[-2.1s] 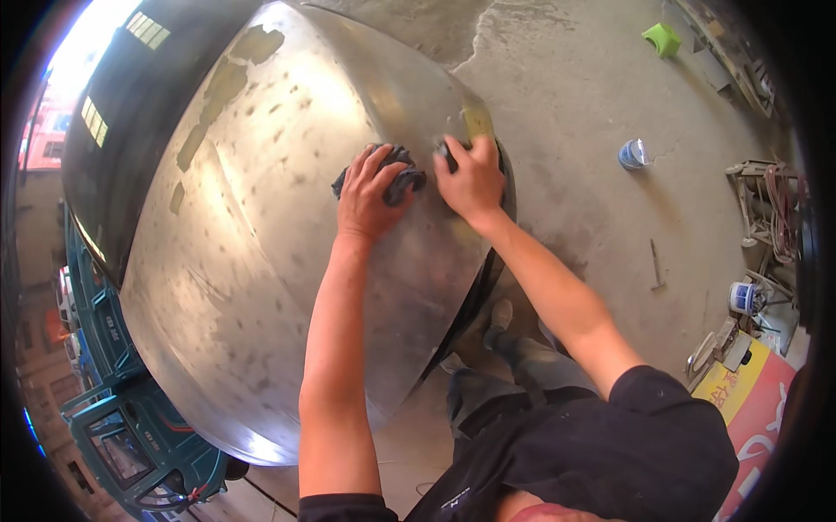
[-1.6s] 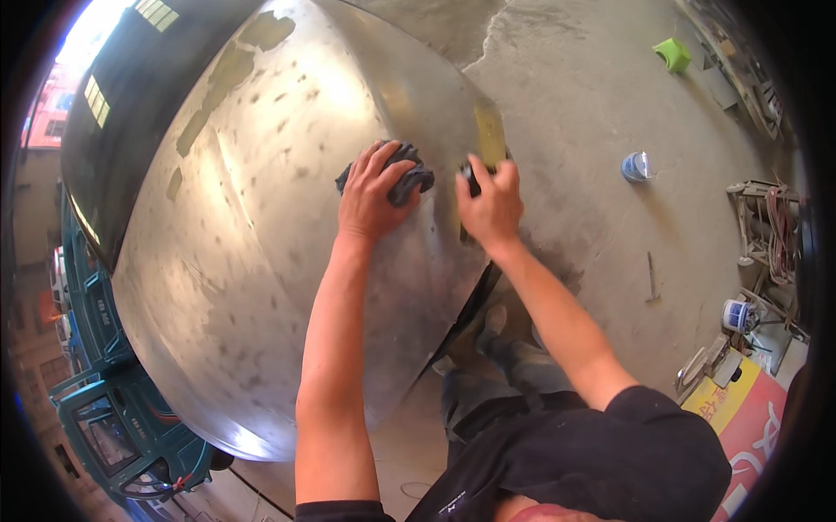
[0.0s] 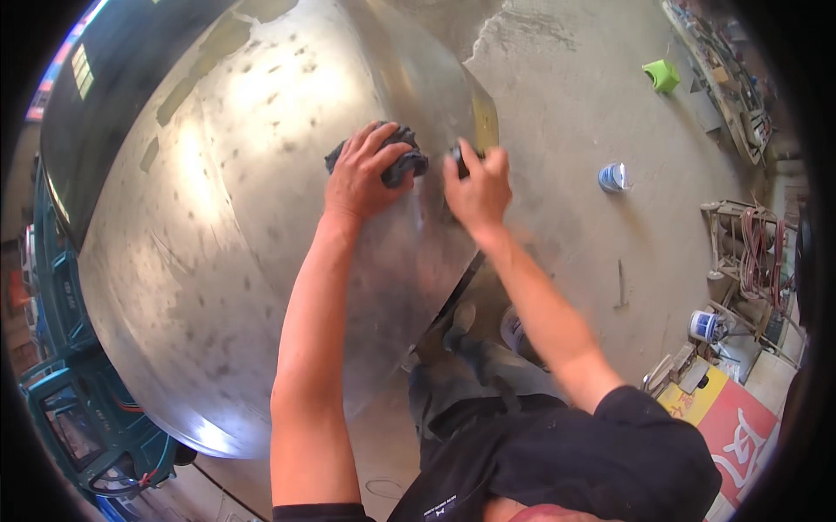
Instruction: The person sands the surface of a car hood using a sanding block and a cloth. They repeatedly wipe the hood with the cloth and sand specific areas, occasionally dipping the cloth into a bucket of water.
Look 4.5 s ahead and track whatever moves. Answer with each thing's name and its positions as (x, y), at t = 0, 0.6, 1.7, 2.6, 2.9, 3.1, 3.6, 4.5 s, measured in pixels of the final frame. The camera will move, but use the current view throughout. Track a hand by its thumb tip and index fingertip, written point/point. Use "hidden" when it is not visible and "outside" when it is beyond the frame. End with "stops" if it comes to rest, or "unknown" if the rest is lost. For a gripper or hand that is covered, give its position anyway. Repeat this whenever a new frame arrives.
black sanding block: (462, 162) (458, 144) (464, 142) (463, 211) (462, 221) (457, 154) (464, 219) (467, 155)
dark grey cloth: (387, 155) (390, 151) (395, 151) (390, 150) (391, 167) (402, 159) (391, 165) (404, 164)
left hand: (403, 168)/(408, 144) (405, 167)/(412, 146) (408, 166)/(413, 143) (406, 162)/(413, 142) (411, 183)/(415, 164) (418, 180)/(424, 159) (413, 181)/(418, 159) (424, 180)/(429, 161)
right hand: (447, 153)/(459, 136) (447, 148)/(460, 130) (450, 142)/(462, 125) (447, 201)/(458, 182) (449, 205)/(461, 186) (448, 161)/(461, 143) (451, 203)/(461, 187) (457, 160)/(470, 144)

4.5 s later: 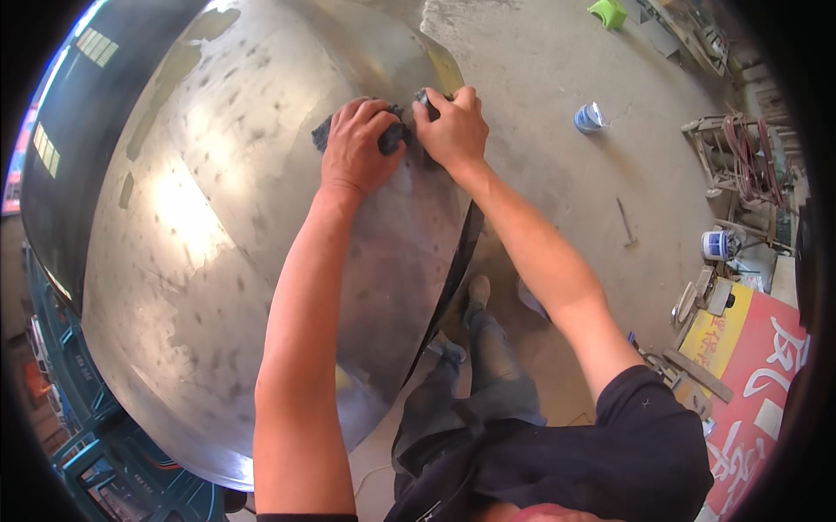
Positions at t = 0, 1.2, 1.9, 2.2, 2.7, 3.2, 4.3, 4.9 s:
black sanding block: (430, 108) (444, 140) (440, 125) (438, 97) (444, 161) (435, 107) (416, 89) (419, 96)
right hand: (421, 115)/(430, 98) (429, 134)/(437, 114) (428, 124)/(437, 109) (428, 106)/(435, 89) (430, 150)/(436, 132) (421, 114)/(428, 99) (406, 97)/(409, 84) (407, 100)/(410, 84)

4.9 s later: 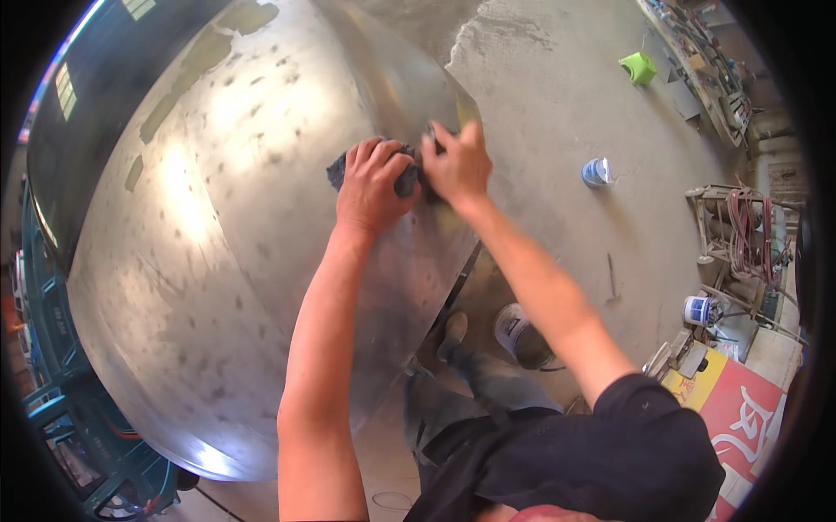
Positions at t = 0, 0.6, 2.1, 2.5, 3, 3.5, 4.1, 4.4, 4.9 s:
black sanding block: (438, 144) (439, 158) (436, 185) (439, 172) (447, 155) (440, 203) (444, 184) (450, 164) (446, 223)
right hand: (425, 146)/(431, 130) (425, 158)/(431, 139) (419, 184)/(420, 164) (425, 179)/(426, 161) (431, 170)/(428, 151) (425, 196)/(424, 178) (428, 188)/(429, 169) (430, 180)/(433, 160) (429, 216)/(431, 195)

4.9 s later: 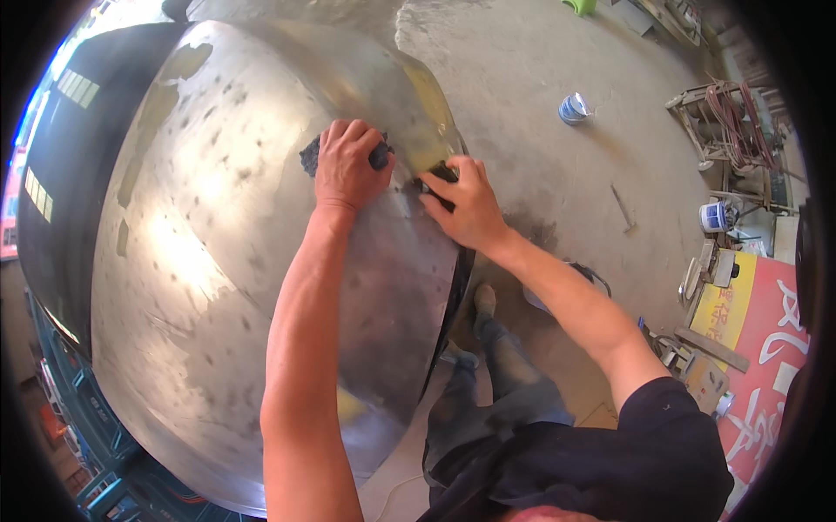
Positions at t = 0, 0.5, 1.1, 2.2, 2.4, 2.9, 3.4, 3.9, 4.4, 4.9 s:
black sanding block: (441, 180) (436, 100) (440, 148) (416, 109) (438, 144) (413, 91) (422, 156) (420, 106) (421, 151) (421, 92)
dark grey cloth: (354, 153) (367, 142) (356, 155) (361, 145) (353, 152) (361, 140) (350, 148) (364, 137) (348, 146) (365, 135)
left hand: (386, 151)/(379, 141) (398, 144)/(392, 134) (384, 155)/(382, 140) (387, 145)/(382, 138) (386, 147)/(378, 140) (393, 139)/(386, 133) (387, 141)/(377, 136) (395, 134)/(388, 129) (383, 133)/(375, 129) (398, 128)/(390, 124)
right hand: (423, 178)/(418, 157) (427, 120)/(423, 102) (424, 159)/(418, 140) (406, 128)/(399, 111) (420, 148)/(409, 130) (404, 110)/(398, 93) (405, 156)/(398, 134) (409, 126)/(403, 104) (404, 150)/(399, 134) (408, 116)/(407, 99)

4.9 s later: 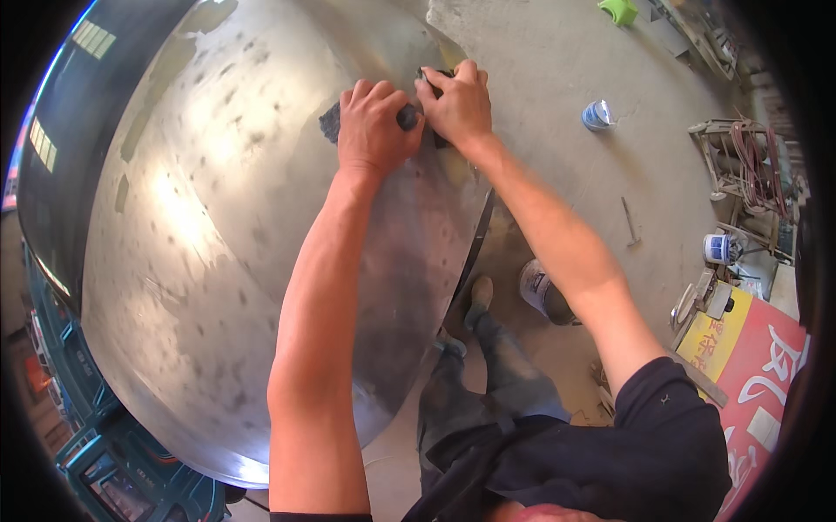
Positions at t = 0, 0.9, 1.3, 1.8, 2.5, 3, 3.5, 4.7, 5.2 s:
black sanding block: (438, 82) (440, 158) (440, 131) (444, 90) (457, 90) (446, 168) (457, 91) (447, 57) (434, 126)
dark grey cloth: (375, 120) (360, 130) (363, 131) (368, 127) (374, 126) (364, 131) (379, 122) (382, 98) (359, 109)
left hand: (410, 117)/(402, 112) (394, 124)/(391, 118) (394, 126)/(390, 122) (390, 126)/(391, 121) (402, 123)/(392, 123) (392, 124)/(386, 123) (403, 120)/(397, 118) (393, 97)/(388, 92) (382, 100)/(375, 97)
right hand: (421, 105)/(422, 87) (424, 158)/(420, 137) (425, 136)/(422, 115) (431, 112)/(433, 93) (437, 112)/(439, 95) (434, 165)/(434, 144) (440, 111)/(442, 93) (429, 71)/(431, 58) (420, 122)/(417, 106)

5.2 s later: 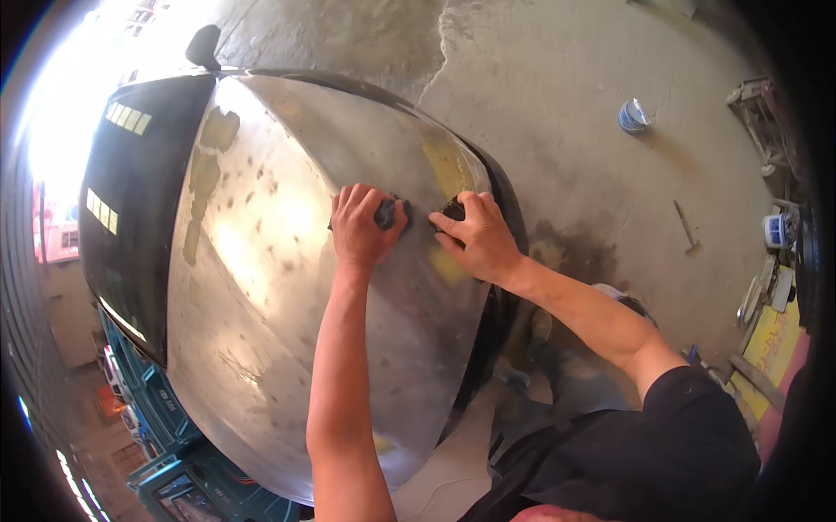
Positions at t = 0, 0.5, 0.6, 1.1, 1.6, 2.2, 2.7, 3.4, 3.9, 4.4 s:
black sanding block: (451, 215) (441, 141) (438, 126) (448, 183) (449, 147) (455, 209) (463, 151) (449, 159) (443, 117) (440, 162)
dark grey cloth: (378, 214) (392, 202) (395, 200) (381, 213) (390, 207) (382, 218) (396, 203) (380, 214) (389, 207) (381, 216)
left hand: (397, 200)/(390, 199) (410, 195)/(400, 194) (414, 192)/(405, 192) (400, 201)/(393, 201) (404, 198)/(400, 193) (410, 210)/(396, 204) (409, 201)/(399, 202) (400, 204)/(395, 201) stops
right hand: (437, 214)/(431, 198) (428, 159)/(422, 141) (431, 145)/(426, 128) (430, 178)/(427, 159) (442, 165)/(436, 146) (443, 199)/(442, 181) (448, 166)/(448, 149) (438, 150)/(438, 134) (433, 129)/(433, 117) (425, 157)/(424, 142)

